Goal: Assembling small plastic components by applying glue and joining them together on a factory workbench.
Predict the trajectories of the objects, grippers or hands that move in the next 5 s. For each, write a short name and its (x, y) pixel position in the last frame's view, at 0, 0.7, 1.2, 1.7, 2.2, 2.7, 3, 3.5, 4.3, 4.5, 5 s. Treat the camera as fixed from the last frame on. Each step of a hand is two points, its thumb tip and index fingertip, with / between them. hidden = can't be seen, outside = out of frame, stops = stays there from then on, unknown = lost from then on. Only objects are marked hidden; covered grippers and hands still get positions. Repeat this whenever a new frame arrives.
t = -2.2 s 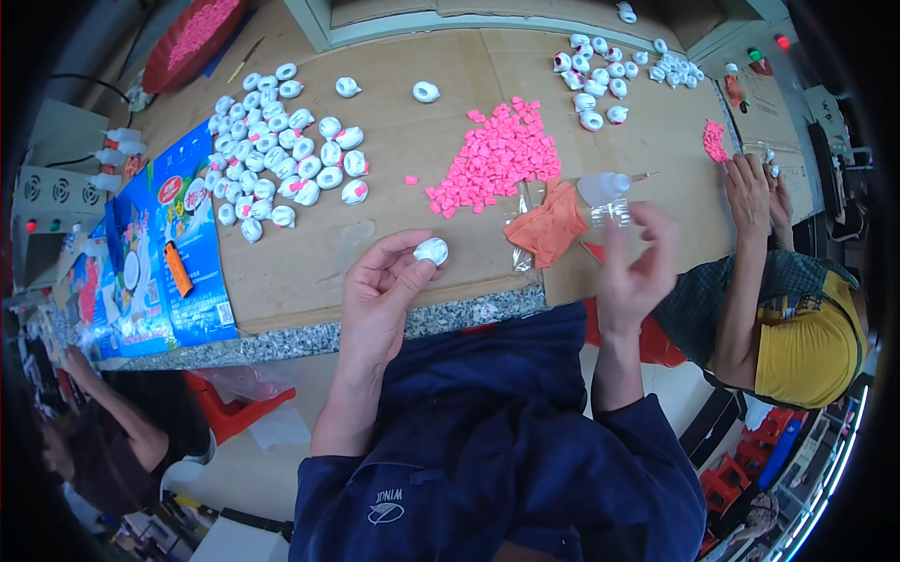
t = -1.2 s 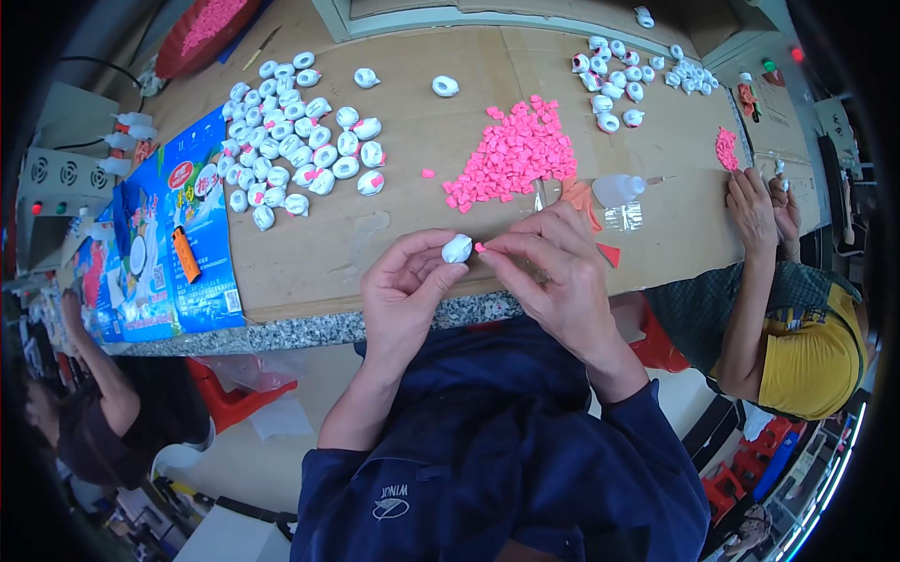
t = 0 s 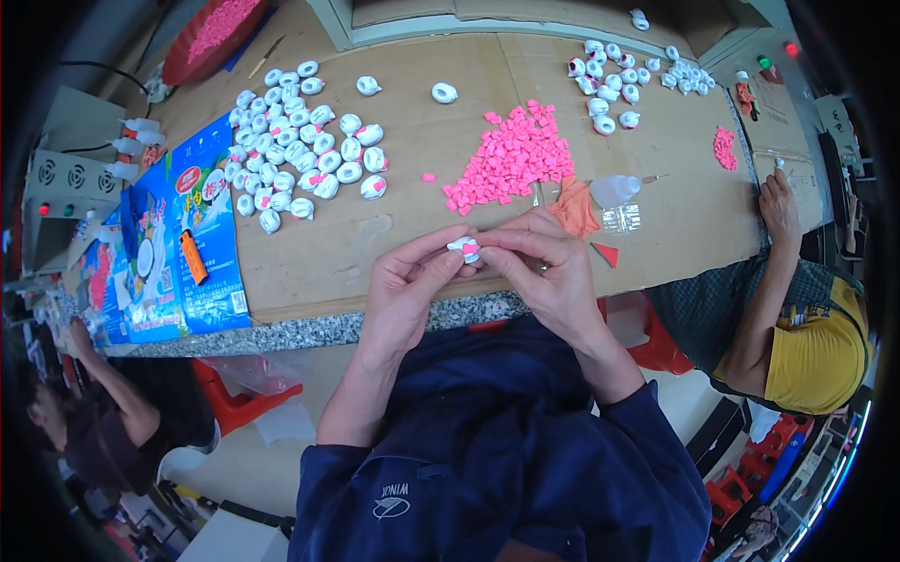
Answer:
glue bottle: (616, 190) (616, 190) (616, 190) (640, 222) (596, 289) (602, 301) (604, 285) (587, 295) (602, 310) (607, 297) (635, 224)
orange cloth: (574, 207) (574, 207) (574, 207) (582, 214) (581, 238) (489, 192) (577, 235) (562, 250) (451, 165) (556, 235) (637, 195)
white round plastic part: (464, 249) (472, 258) (401, 215) (388, 198) stops
small pink plastic piece: (470, 249) (471, 244) (433, 222) (394, 201) stops
left hand: (456, 259)/(466, 231) (453, 253)/(470, 238) (414, 221)/(406, 202) (537, 237)/(538, 218) (543, 244)/(548, 216) (444, 192)/(448, 154) (552, 235)/(556, 218) (531, 234)/(539, 205) (445, 176)/(450, 146) (534, 235)/(542, 212) (438, 101)/(448, 81)
right hand: (488, 257)/(484, 238) (494, 254)/(488, 240) (605, 251)/(611, 245) (626, 239)/(635, 214) (579, 300)/(595, 266) (591, 317)/(584, 282) (601, 298)/(586, 263) (589, 308)/(569, 277) (600, 322)/(580, 288) (610, 307)/(587, 273) (636, 234)/(618, 200)

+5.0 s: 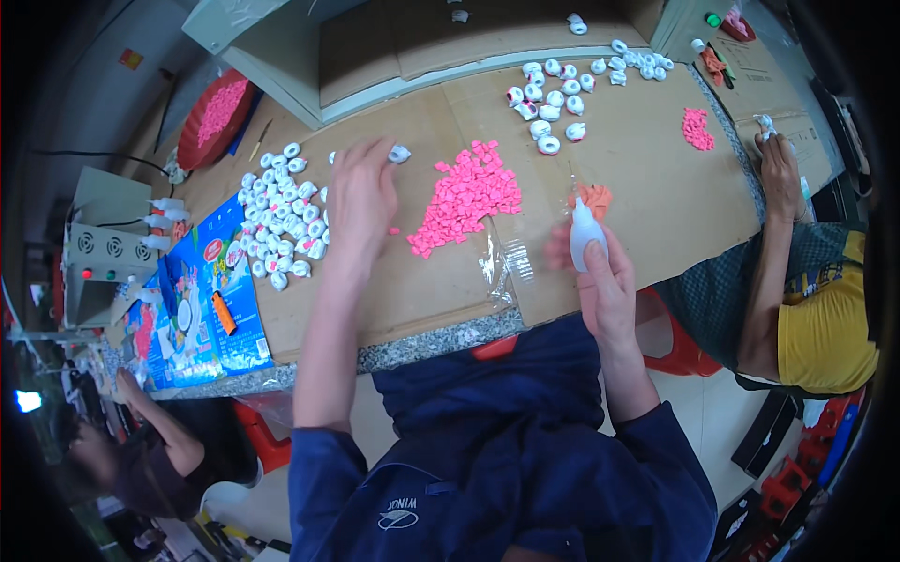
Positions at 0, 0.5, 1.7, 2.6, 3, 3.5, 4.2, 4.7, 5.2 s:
glue bottle: (586, 236) (535, 296) (514, 294) (546, 233) stops
white round plastic part: (363, 253) (363, 253) (363, 253) (363, 253) (363, 253) (363, 253) (363, 253) (363, 253) (360, 215)
white round plastic part: (398, 153) (426, 273) (423, 288) (417, 301) (421, 300) (423, 293) (442, 305) (433, 300) (404, 269)
small pink plastic piece: hidden hidden hidden hidden (461, 238) (453, 280) (454, 304) (448, 302) hidden
left hand: (391, 164)/(396, 145) (414, 280)/(420, 252) (417, 298)/(419, 272) (412, 313)/(411, 287) (416, 311)/(415, 288) (422, 304)/(418, 280) (442, 314)/(444, 291) (442, 310)/(433, 286) (368, 222)/(351, 195)
right hand: (590, 245)/(573, 216) (523, 312)/(526, 274) (506, 303)/(504, 286) (541, 243)/(561, 210) (473, 248)/(476, 240) (464, 276)/(461, 269) (464, 305)/(462, 294) (467, 302)/(461, 294) (583, 262)/(602, 247)

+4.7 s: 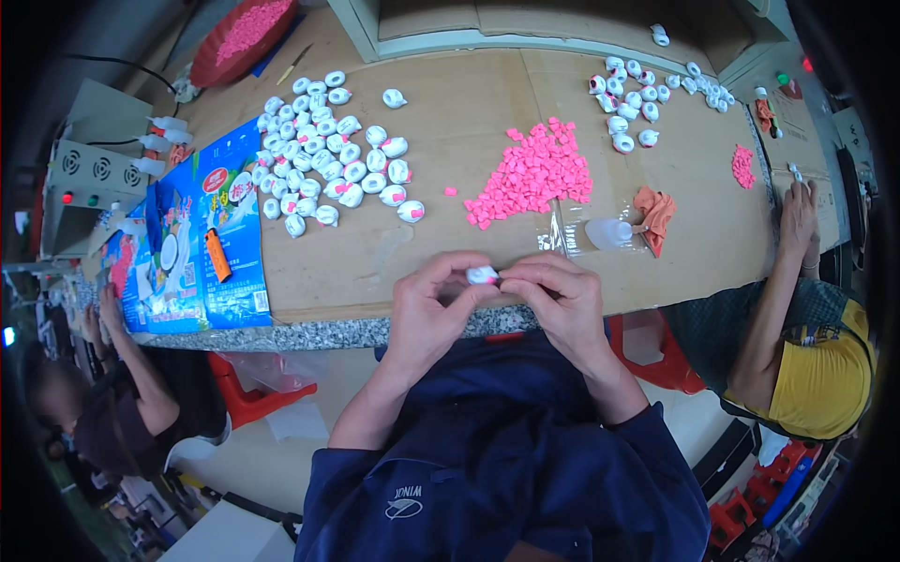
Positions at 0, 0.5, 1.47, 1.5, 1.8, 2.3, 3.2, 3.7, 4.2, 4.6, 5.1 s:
glue bottle: (609, 232) (609, 232) (567, 289) (567, 290) (561, 289) (564, 289) (617, 241) (617, 229) stops
white round plastic part: (411, 211) (408, 165) hidden hidden hidden hidden hidden hidden hidden hidden hidden
white round plastic part: (481, 275) (455, 236) (405, 161) stops
white round plastic part: (394, 98) (394, 98) (463, 258) (464, 258) (468, 262) (467, 257) (472, 269) (466, 272) (465, 271) (491, 278) (492, 278)
left hand: (485, 287)/(478, 260) (413, 176)/(399, 141) (465, 273)/(460, 240) (466, 274)/(462, 242) (470, 277)/(465, 242) (470, 274)/(464, 240) (472, 287)/(466, 254) (463, 288)/(459, 255) (463, 285)/(458, 255) (488, 292)/(491, 266) (488, 291)/(489, 263)
right hand: (515, 284)/(512, 274) (633, 266)/(654, 255) (560, 304)/(562, 272) (557, 303)/(559, 275) (550, 302)/(552, 276) (554, 299)/(553, 278) (601, 249)/(614, 223) (538, 251)/(542, 241) (507, 268)/(505, 258) (512, 279)/(514, 268) (513, 278)/(511, 267)

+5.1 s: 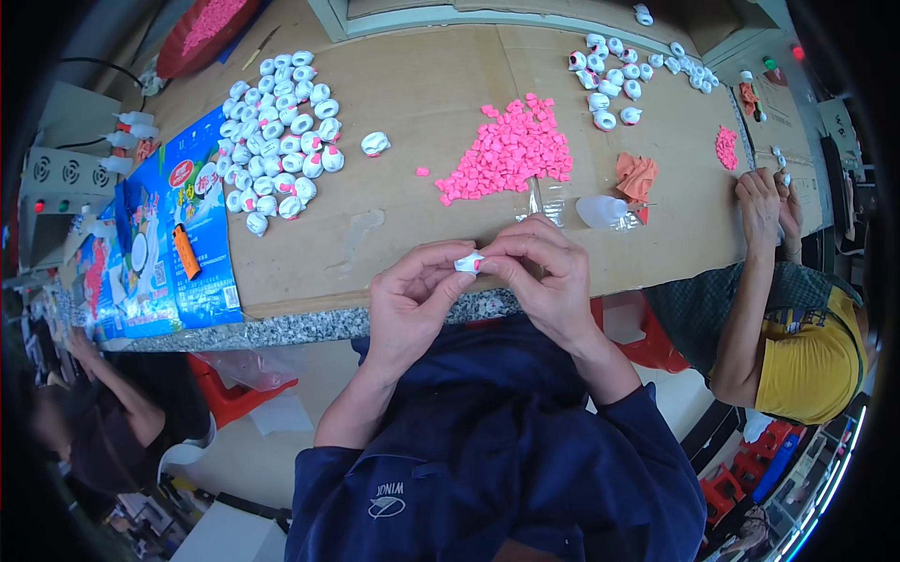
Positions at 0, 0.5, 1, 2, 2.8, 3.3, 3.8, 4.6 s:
white round plastic part: (468, 263) (443, 250) (361, 164) hidden hidden hidden hidden hidden
orange lighter: (186, 251) (186, 251) (186, 251) (204, 233) stops
left hand: (465, 277)/(464, 247) (453, 259)/(448, 235) (379, 186)/(384, 158) (195, 232)/(178, 225) (585, 116)/(582, 60) outside outside outside
right hand: (491, 262)/(489, 251) (502, 278)/(495, 260) (616, 236)/(647, 207) (582, 214)/(597, 193) (587, 222)/(601, 205) (574, 238)/(590, 216) stops

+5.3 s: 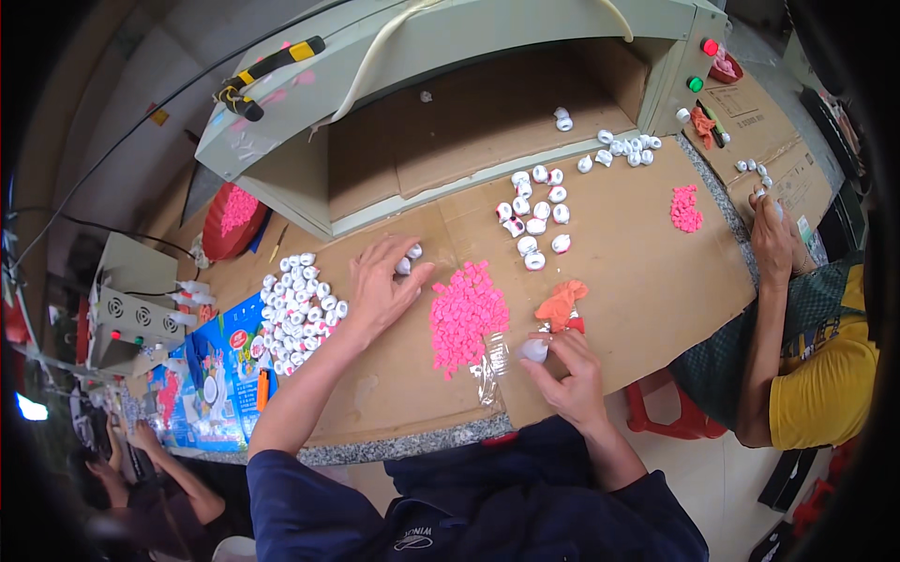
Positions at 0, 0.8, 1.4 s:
glue bottle: (534, 350) (550, 357) (514, 418)
white round plastic part: hidden (428, 201) (436, 404)
left hand: (420, 257)/(413, 247) (433, 213)/(432, 190) (431, 414)/(432, 389)
right hand: (531, 362)/(539, 340) (544, 369)/(546, 343) (500, 430)/(501, 400)

